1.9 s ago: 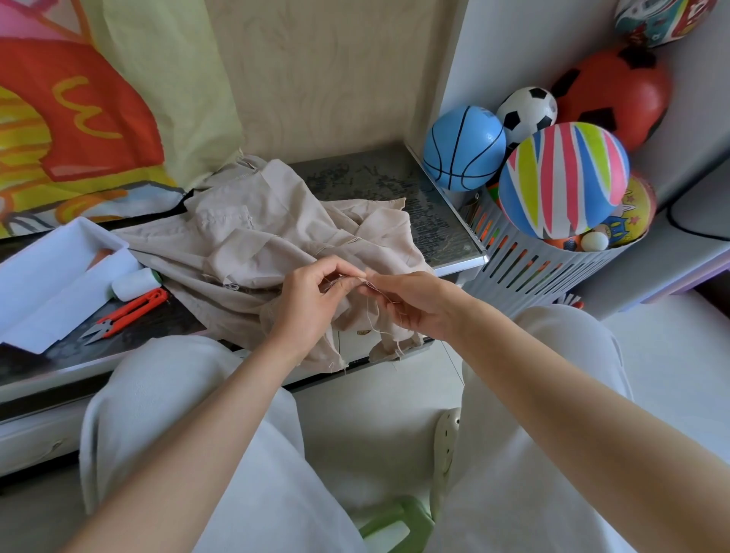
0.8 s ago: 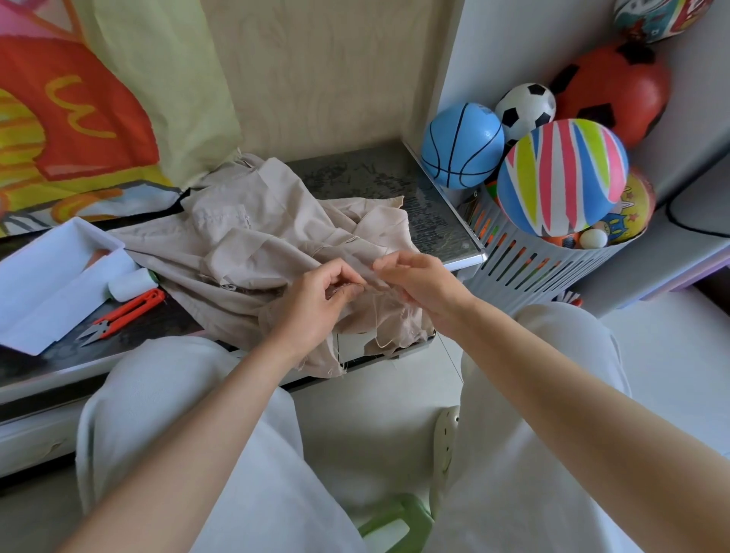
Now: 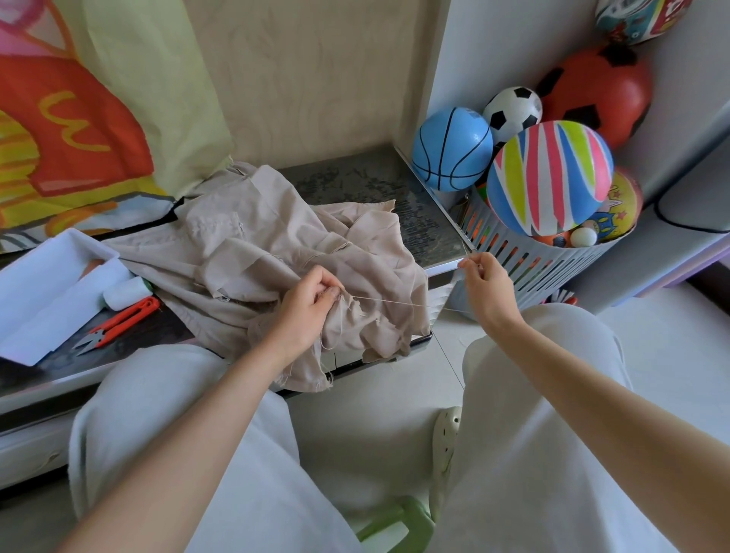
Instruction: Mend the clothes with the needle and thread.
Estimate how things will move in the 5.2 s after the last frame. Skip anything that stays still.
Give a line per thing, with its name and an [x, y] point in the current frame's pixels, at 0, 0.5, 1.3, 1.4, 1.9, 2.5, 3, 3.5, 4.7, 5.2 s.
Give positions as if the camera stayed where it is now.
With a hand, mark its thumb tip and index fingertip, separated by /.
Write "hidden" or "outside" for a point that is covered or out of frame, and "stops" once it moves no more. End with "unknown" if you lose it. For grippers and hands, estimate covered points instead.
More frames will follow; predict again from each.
sewing needle with white thread: [468, 257] [380, 284] [409, 274] [404, 277] [368, 280] [365, 280] [383, 258] [398, 266] [379, 261] [379, 261]
left hand: [333, 288]/[339, 293] [342, 291]/[346, 296] [337, 292]/[342, 299] [337, 292]/[343, 299] [339, 293]/[344, 300] [335, 289]/[341, 296] [328, 325]/[341, 316] [269, 283]/[278, 281] [360, 299]/[354, 304] [359, 307]/[351, 314]
right hand: [472, 260]/[460, 262] [377, 297]/[374, 297] [410, 272]/[411, 284] [403, 272]/[400, 281] [356, 296]/[365, 310] [369, 278]/[355, 293] [391, 278]/[375, 291] [399, 294]/[390, 292] [383, 262]/[371, 271] [382, 262]/[373, 275]

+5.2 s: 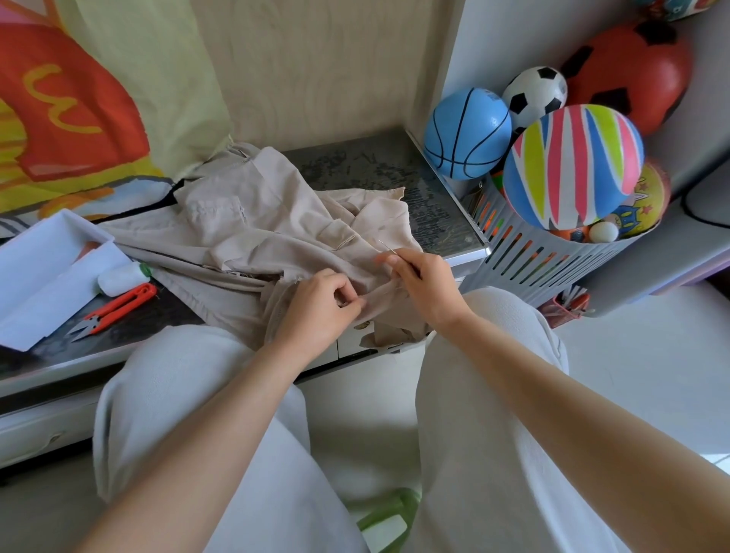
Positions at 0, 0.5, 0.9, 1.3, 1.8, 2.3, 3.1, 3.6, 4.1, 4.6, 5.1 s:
sewing needle with white thread: [386, 253] [386, 251] [389, 260] [377, 273] [371, 279] [365, 286] [367, 272] [358, 278] [358, 280] [383, 244] [399, 291]
left hand: [362, 301]/[354, 308] [354, 292]/[346, 296] [348, 284]/[349, 287] [349, 284]/[349, 284] [345, 277]/[346, 283] [354, 283]/[358, 288] [359, 279]/[366, 282] [359, 279]/[370, 282] [358, 283]/[369, 286] [341, 266]/[348, 271] [340, 260]/[346, 266]
right hand: [389, 254]/[379, 267] [389, 255]/[373, 246] [396, 266]/[387, 261] [393, 272]/[379, 272] [387, 279]/[378, 283] [387, 286]/[380, 292] [384, 277]/[373, 276] [364, 282]/[352, 273] [368, 279]/[359, 276] [383, 265]/[379, 274] [391, 290]/[394, 300]

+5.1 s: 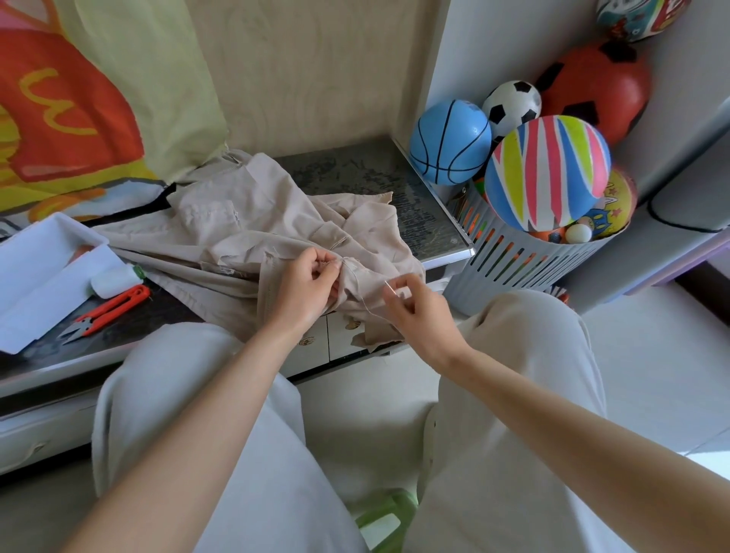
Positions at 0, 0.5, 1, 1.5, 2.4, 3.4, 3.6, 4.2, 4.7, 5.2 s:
sewing needle with white thread: [390, 287] [368, 272] [377, 360] [369, 291] [353, 272] [372, 266] [381, 270] [381, 275] [363, 291] [358, 280]
left hand: [333, 260]/[339, 265] [339, 265]/[345, 270] [328, 258]/[333, 265] [325, 254]/[330, 261] [336, 262]/[342, 267] [342, 277]/[348, 276] [339, 277]/[340, 279] [343, 277]/[342, 279] [337, 275]/[335, 277] [354, 283]/[351, 287]
right hand: [382, 286]/[386, 296] [362, 274]/[365, 288] [383, 358]/[381, 364] [365, 291]/[367, 299] [346, 277]/[348, 280] [360, 271]/[366, 285] [367, 276]/[373, 286] [371, 272]/[372, 278] [374, 289]/[363, 302] [366, 284]/[361, 295]

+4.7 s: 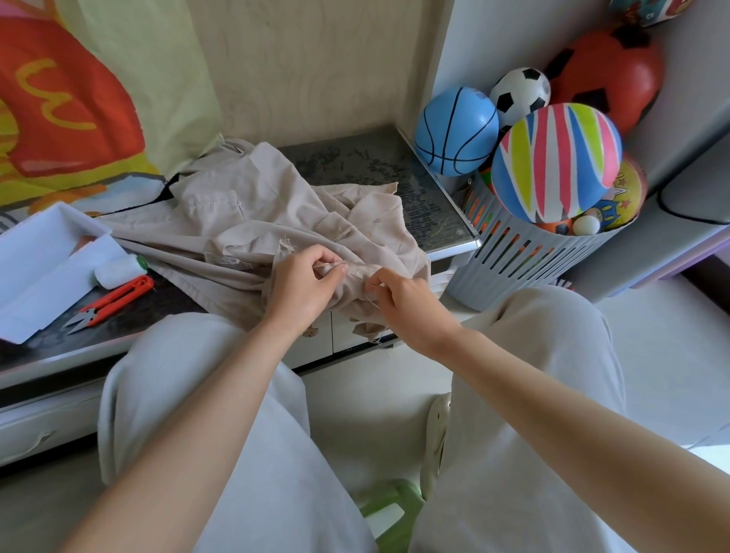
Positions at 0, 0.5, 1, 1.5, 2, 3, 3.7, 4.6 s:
sewing needle with white thread: [368, 282] [364, 271] [354, 267] [368, 235] [367, 258] [417, 244] [400, 308] [429, 279]
left hand: [342, 266]/[340, 268] [359, 274]/[356, 278] [342, 256]/[346, 259] [352, 267]/[357, 266] [364, 286]/[369, 285] [347, 290]/[358, 296] [350, 288]/[354, 293] [355, 297]/[353, 305]
right hand: [380, 281]/[369, 293] [372, 275]/[366, 286] [366, 280]/[355, 278] [357, 269]/[367, 277] [375, 248]/[361, 256] [407, 244]/[394, 265] [389, 307]/[396, 331] [440, 285]/[425, 300]

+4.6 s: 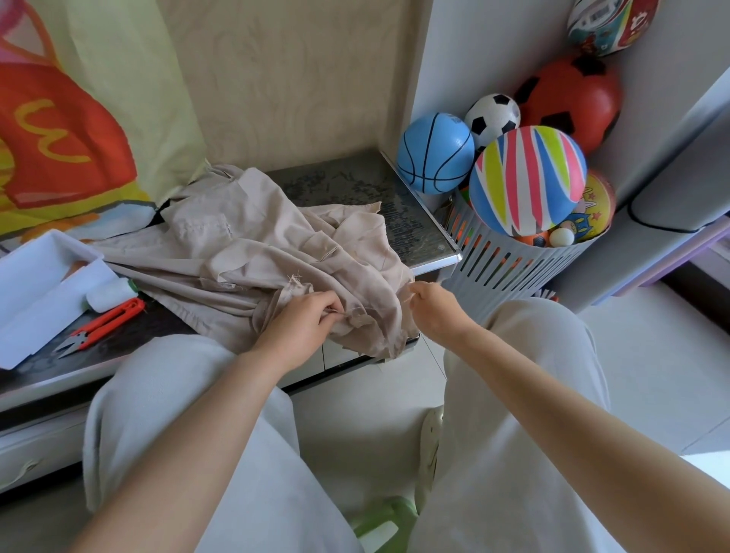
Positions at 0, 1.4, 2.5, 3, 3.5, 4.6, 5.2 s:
sewing needle with white thread: [411, 293] [352, 308] [349, 299] [351, 303] [342, 288] [372, 296] [380, 289]
left hand: [340, 313]/[339, 320] [322, 303]/[326, 310] [343, 310]/[344, 314] [335, 293]/[339, 297] [338, 294]/[340, 297] [328, 290]/[323, 297] [330, 285]/[340, 289]
right hand: [421, 298]/[408, 314] [368, 306]/[349, 311] [354, 298]/[351, 290] [359, 313]/[353, 317] [350, 285]/[339, 288] [371, 293]/[365, 306] [361, 301]/[359, 295]

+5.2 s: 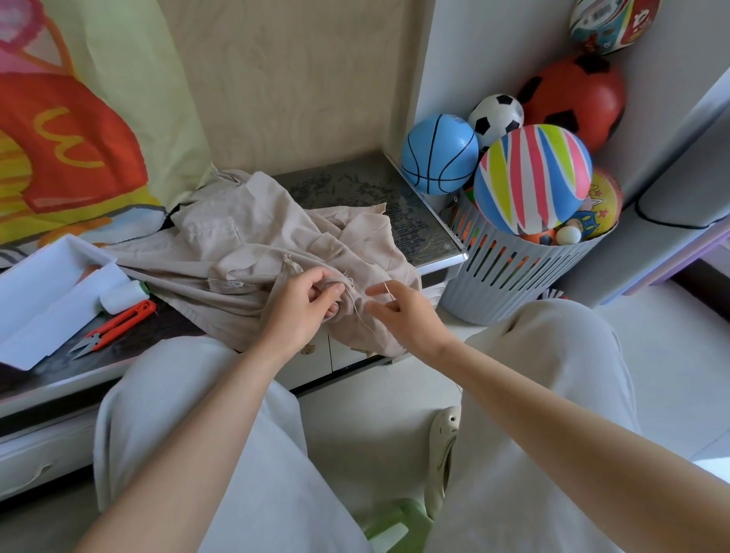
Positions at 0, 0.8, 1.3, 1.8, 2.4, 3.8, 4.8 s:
sewing needle with white thread: [387, 288] [379, 280] [358, 296] [343, 388] [347, 288] [392, 287] [366, 306]
left hand: [337, 285]/[347, 288] [335, 289]/[339, 297] [332, 286]/[335, 296] [323, 281]/[328, 289] [333, 288]/[339, 296] [333, 299]/[329, 302] [335, 296]/[332, 303]
right hand: [368, 301]/[366, 295] [359, 293]/[362, 301] [349, 310]/[355, 325] [351, 394]/[342, 401] [340, 305]/[340, 305] [383, 287]/[388, 295] [375, 311]/[367, 318]

